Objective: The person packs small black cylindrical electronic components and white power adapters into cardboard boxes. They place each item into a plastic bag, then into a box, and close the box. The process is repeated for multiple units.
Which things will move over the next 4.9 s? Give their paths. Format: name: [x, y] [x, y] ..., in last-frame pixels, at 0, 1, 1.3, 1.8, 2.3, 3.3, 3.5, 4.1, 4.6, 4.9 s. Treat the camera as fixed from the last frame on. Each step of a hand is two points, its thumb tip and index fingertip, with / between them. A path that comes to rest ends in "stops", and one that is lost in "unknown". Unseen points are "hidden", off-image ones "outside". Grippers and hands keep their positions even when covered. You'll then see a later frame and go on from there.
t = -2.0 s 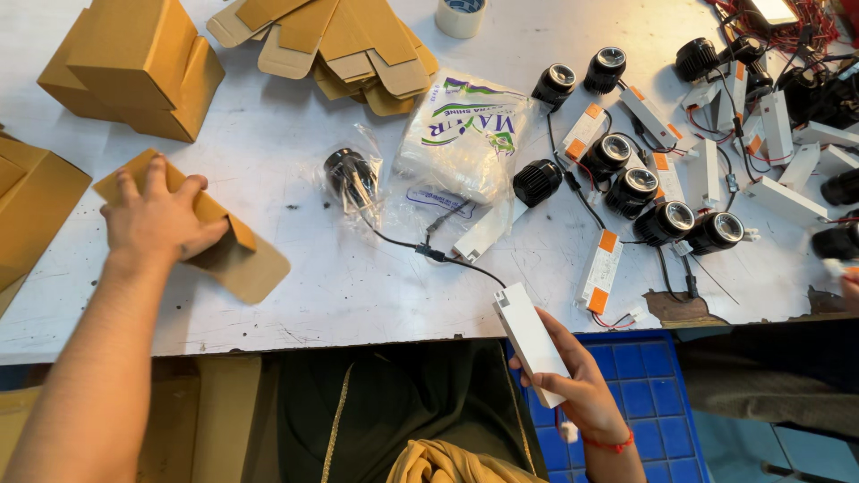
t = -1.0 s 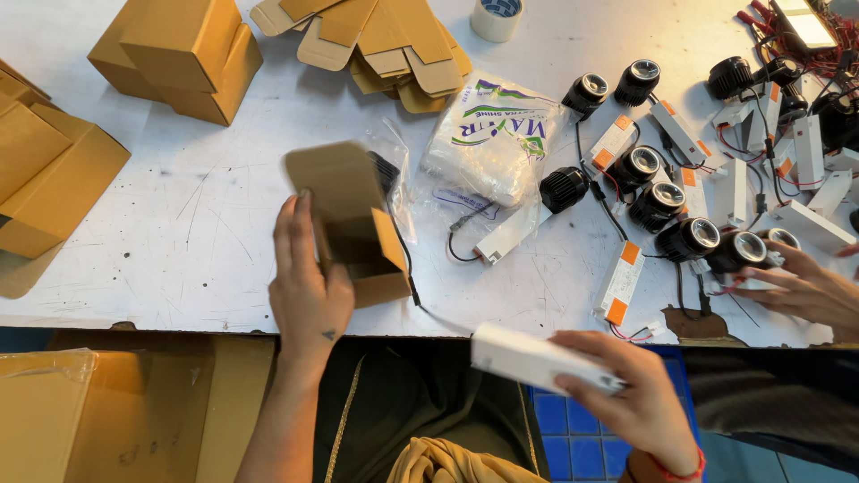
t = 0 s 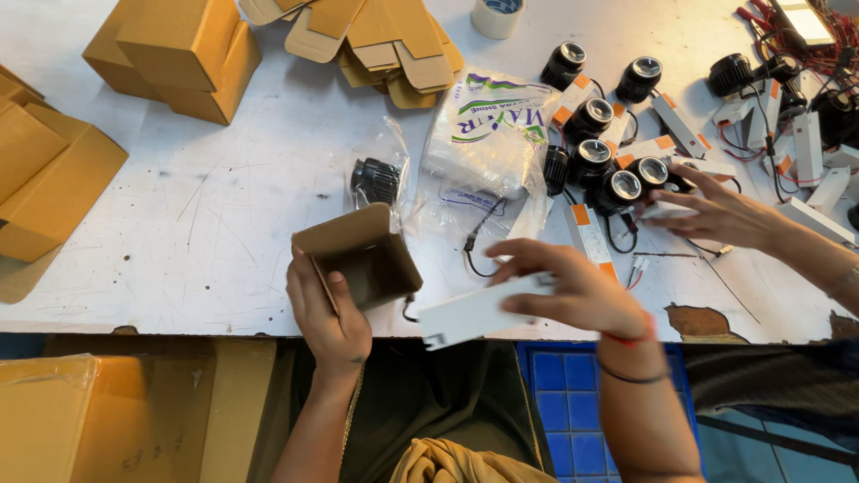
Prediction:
brown cardboard box: [360, 266] [374, 263] [338, 262] [353, 264] [363, 247] [344, 266] [337, 270] [341, 250] [350, 250] [351, 255]
white power adapter: [483, 311] [396, 261] [366, 245] hidden hidden hidden hidden hidden hidden hidden
black cylindrical spotlight: [376, 180] [376, 180] [376, 180] [376, 180] [376, 180] [422, 220] [443, 255] [463, 294] [480, 287] [462, 321]
clear plastic bag: [377, 164] [377, 164] [377, 164] [377, 164] [377, 164] [408, 195] [429, 224] [431, 233] [428, 226] [416, 215]
left hand: [335, 274]/[297, 237] [377, 289]/[335, 241] [345, 290]/[284, 252] [384, 298]/[345, 270] [396, 291]/[340, 235] [355, 298]/[361, 285] [348, 309]/[350, 296] [361, 282]/[349, 270] [344, 263]/[344, 259] [326, 246]/[322, 246]
right hand: [507, 308]/[488, 254] [402, 258]/[406, 230] [391, 266]/[394, 252] [384, 272]/[384, 257] [375, 266]/[366, 243] [436, 295]/[438, 280] [436, 303]/[440, 289] [437, 289]/[434, 274] [432, 299]/[442, 268] [412, 281]/[404, 261]

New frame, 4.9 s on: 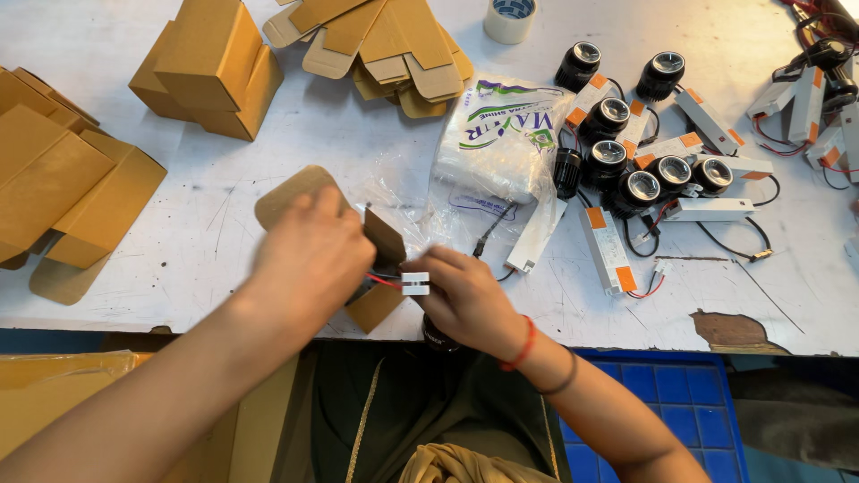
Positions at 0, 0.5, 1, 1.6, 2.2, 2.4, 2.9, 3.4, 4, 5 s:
brown cardboard box: [360, 266] [351, 270] [363, 268] [342, 233] stops
black cylindrical spotlight: [440, 330] [436, 306] [433, 287] [443, 252] [437, 216] [433, 201] [418, 202] [410, 174] [422, 145] [390, 211]
clear plastic bag: [413, 228] [414, 217] [380, 200] [306, 130] [303, 142] [337, 148] [371, 154] [388, 153] [418, 135] [391, 188]
left hand: [335, 257]/[332, 257] [379, 242]/[381, 231] [354, 266]/[350, 268] [331, 211]/[339, 200] [360, 156]/[364, 130] [374, 163]/[377, 157] [405, 171]/[413, 160] [420, 210]/[434, 204] [353, 153]/[380, 151] [435, 251]/[399, 200]
right hand: [415, 292]/[408, 272] [406, 292]/[391, 258] [416, 314]/[433, 253] [433, 273]/[451, 231] [433, 251]/[446, 200] [430, 237]/[438, 185] [420, 211]/[420, 187] [416, 198]/[411, 172] [452, 158]/[421, 140] [474, 313]/[517, 258]

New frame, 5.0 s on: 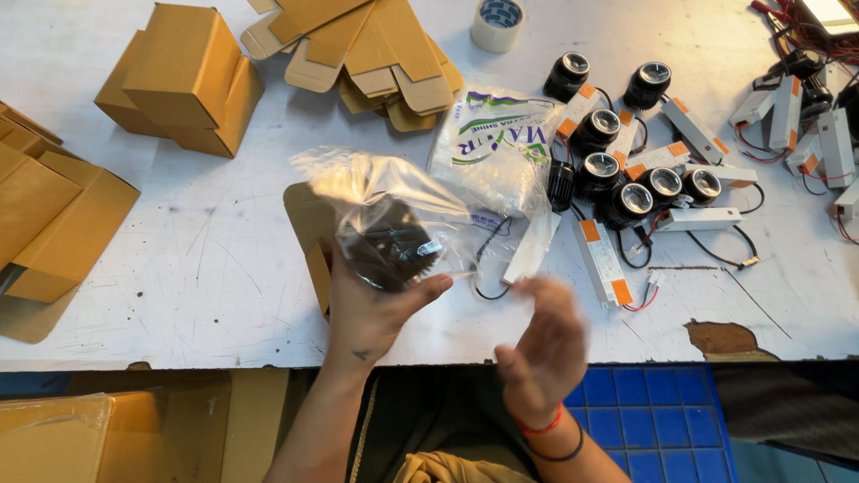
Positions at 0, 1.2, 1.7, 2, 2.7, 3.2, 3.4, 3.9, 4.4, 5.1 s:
brown cardboard box: [322, 248] [378, 289] [373, 275] [375, 278] [375, 274] [381, 286] [376, 286] [379, 297] [384, 289] [427, 278]
black cylindrical spotlight: [388, 243] [471, 249] [380, 292] [386, 286] [375, 312] [377, 299] [369, 312] [366, 311] [386, 322] [417, 329]
clear plastic bag: [387, 215] [461, 271] [384, 306] [376, 295] [365, 320] [364, 309] [363, 318] [365, 314] [385, 325] [416, 332]
left hand: [436, 279]/[394, 225] [358, 303]/[322, 261] [410, 332]/[361, 260] [354, 304]/[339, 263] [366, 308]/[339, 258] [330, 301]/[339, 261] [337, 302]/[343, 263] [336, 313]/[339, 269] [348, 324]/[348, 273] [378, 309]/[372, 263]
right hand: [480, 344]/[524, 288] [465, 310]/[446, 233] [407, 345]/[377, 253] [411, 324]/[384, 241] [415, 345]/[391, 282] [397, 334]/[388, 273] [384, 343]/[392, 284] [388, 334]/[371, 281] [401, 347]/[389, 293] [424, 356]/[412, 290]

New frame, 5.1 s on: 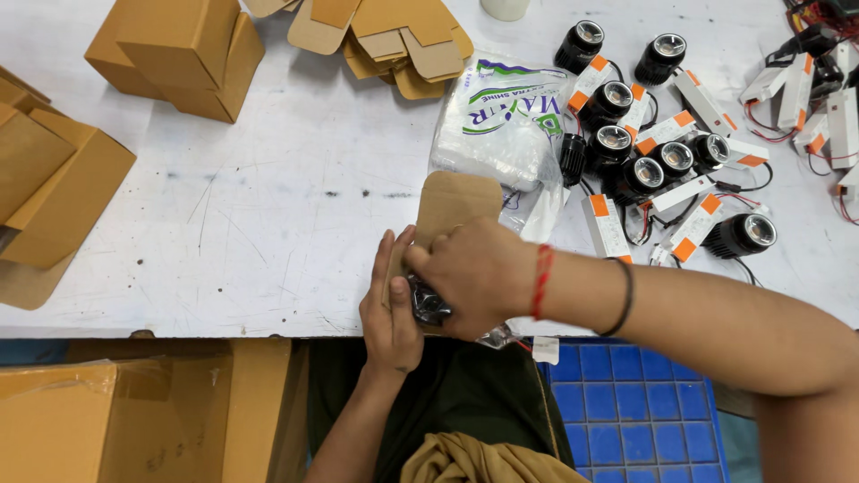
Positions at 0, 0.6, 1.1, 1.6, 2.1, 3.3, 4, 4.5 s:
brown cardboard box: [443, 248] [445, 261] [456, 268] [444, 251] [456, 269] [449, 271] [458, 280] [454, 269]
black cylindrical spotlight: [429, 301] [420, 287] [436, 289] [420, 294] [450, 295] [435, 291] [445, 299] [445, 286]
clear plastic bag: [429, 303] [437, 297] [444, 292] [450, 295] [455, 298] [438, 288] [445, 297] [445, 286]
left hand: [392, 279]/[383, 232] [401, 283]/[393, 238] [428, 303]/[391, 252] [446, 312]/[402, 253] [405, 328]/[398, 269] [432, 305]/[406, 247] [422, 296]/[412, 250] [424, 291]/[409, 248]
right hand: [437, 327]/[424, 261] [423, 309]/[425, 296] [527, 378]/[528, 315] [440, 319]/[446, 285] [561, 214]/[535, 203] [475, 324]/[469, 315] [508, 323]/[502, 306] [470, 342]/[461, 331]

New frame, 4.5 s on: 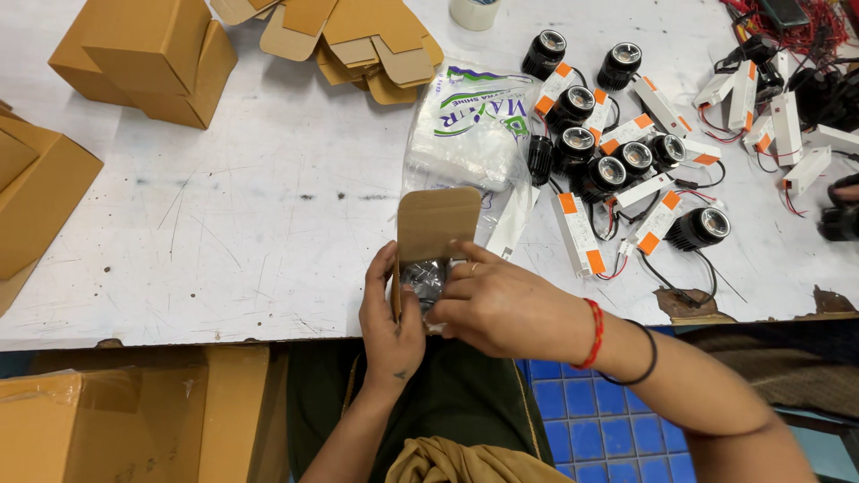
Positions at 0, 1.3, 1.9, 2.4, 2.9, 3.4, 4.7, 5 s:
brown cardboard box: [434, 266] [436, 268] [437, 282] [442, 291] [446, 288] [444, 290] [456, 292] [449, 293]
left hand: [404, 287]/[390, 245] [400, 288]/[385, 267] [409, 303]/[386, 259] [409, 292]/[426, 280] [447, 332]/[435, 274] [429, 320]/[433, 279] [446, 323]/[432, 277] [456, 330]/[407, 269]
right hand: [448, 334]/[440, 323] [482, 323]/[470, 304] [456, 281]/[444, 261] [454, 292]/[458, 281] [459, 331]/[458, 292] [466, 328]/[451, 306] [527, 252]/[465, 201] [535, 257]/[506, 251]

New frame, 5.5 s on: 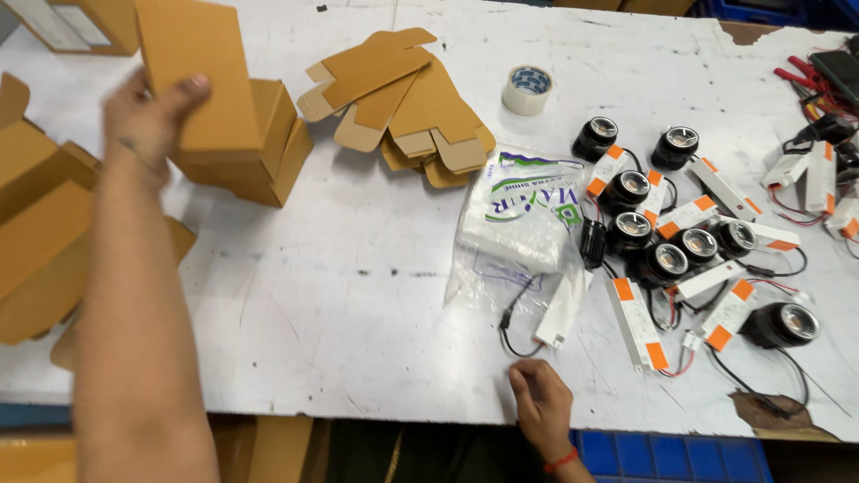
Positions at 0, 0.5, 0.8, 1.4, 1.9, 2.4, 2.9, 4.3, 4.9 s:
brown cardboard box: [199, 81] [226, 89] [231, 108] stops
brown cardboard box: [40, 235] [40, 235] [40, 235] [40, 235] [249, 366] [335, 311] stops
clear plastic bag: hidden hidden hidden hidden hidden [518, 269] [443, 353] [411, 355] [410, 344]
left hand: [203, 85]/[182, 68] [190, 92]/[164, 73] [295, 302]/[284, 289] [264, 315]/[250, 307] [302, 367]/[286, 365] [410, 400]/[413, 400] [430, 376]/[437, 361] [465, 350]/[464, 336] [460, 337]/[465, 332]
right hand: [514, 371]/[516, 371] [513, 364]/[520, 364] [512, 364]/[520, 367] [505, 374]/[512, 376] [512, 369]/[513, 362] [493, 295]/[488, 292] [527, 362]/[534, 324] [477, 366]/[466, 356] [468, 345]/[471, 359]

